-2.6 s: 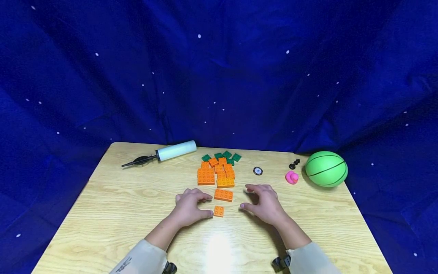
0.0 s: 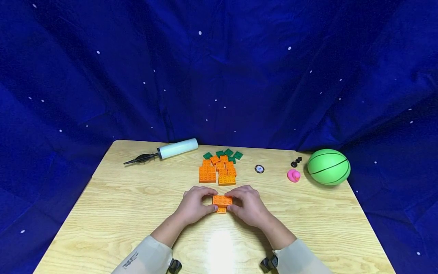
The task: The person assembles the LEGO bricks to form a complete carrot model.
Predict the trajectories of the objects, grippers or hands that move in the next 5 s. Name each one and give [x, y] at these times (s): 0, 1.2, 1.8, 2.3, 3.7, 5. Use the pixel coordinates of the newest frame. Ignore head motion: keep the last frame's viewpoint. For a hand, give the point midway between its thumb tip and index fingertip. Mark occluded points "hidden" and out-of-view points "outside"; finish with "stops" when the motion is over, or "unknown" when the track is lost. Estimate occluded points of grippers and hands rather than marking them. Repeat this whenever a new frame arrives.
right hand: [229, 198] [226, 203] [227, 204] [227, 203] [230, 203] [232, 180]

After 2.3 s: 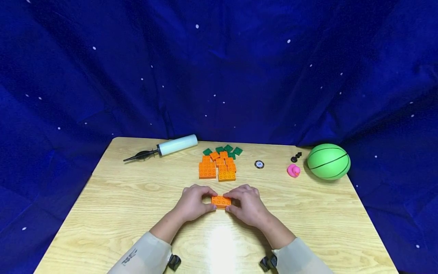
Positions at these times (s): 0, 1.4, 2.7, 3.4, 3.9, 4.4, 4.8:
long yellow-orange brick: [227, 177] [227, 177] [227, 177] [228, 180] [231, 185] [234, 191] [235, 198]
right hand: [227, 199] [230, 199] [232, 176] [231, 179] [233, 183] [236, 189] [235, 195]

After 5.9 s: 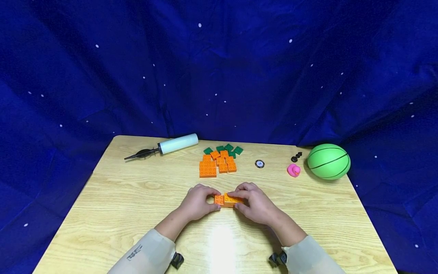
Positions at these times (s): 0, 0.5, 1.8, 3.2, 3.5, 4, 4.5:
left hand: [223, 198] [224, 198] [224, 199] [219, 194] [214, 187] [207, 177] [208, 171]

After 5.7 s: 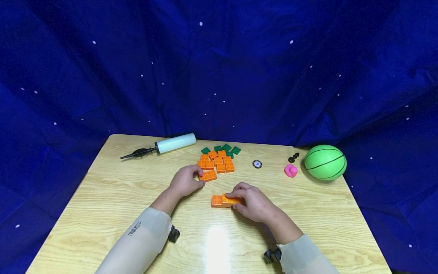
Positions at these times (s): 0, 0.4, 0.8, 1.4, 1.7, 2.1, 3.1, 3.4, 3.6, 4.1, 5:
long orange brick: [208, 176] [208, 177] [206, 178] [205, 181] [204, 184] [206, 186] [213, 196] stops
left hand: [207, 178] [210, 175] [210, 176] [208, 179] [208, 180] [210, 183] [215, 193] [215, 194] [216, 196] [221, 196] [222, 196]

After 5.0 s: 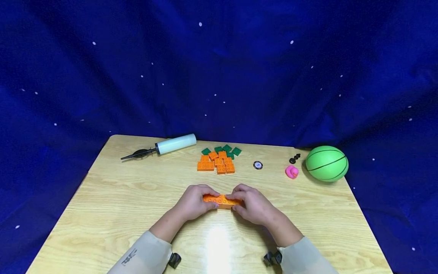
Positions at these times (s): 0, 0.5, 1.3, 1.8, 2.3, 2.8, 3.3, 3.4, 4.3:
small square orange brick: [230, 169] [230, 169] [230, 169] [230, 168] [233, 178] [238, 183] [241, 185] [240, 186] [238, 197]
right hand: [231, 200] [232, 199] [234, 177] [234, 173] [236, 179] [239, 179] [240, 182] [240, 184] [237, 193]

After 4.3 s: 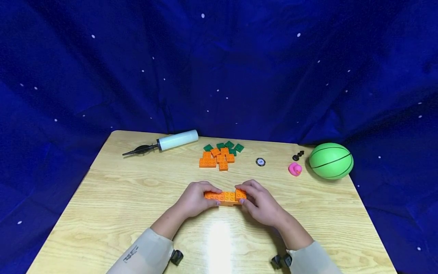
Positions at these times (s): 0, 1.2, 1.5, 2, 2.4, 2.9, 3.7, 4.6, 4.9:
small square orange brick: [223, 167] [223, 167] [223, 167] [223, 167] [223, 167] [223, 167] [226, 172] [231, 176] [232, 179]
right hand: [239, 191] [239, 192] [238, 193] [240, 188] [236, 175] [231, 168] [228, 171] [231, 172] [232, 175]

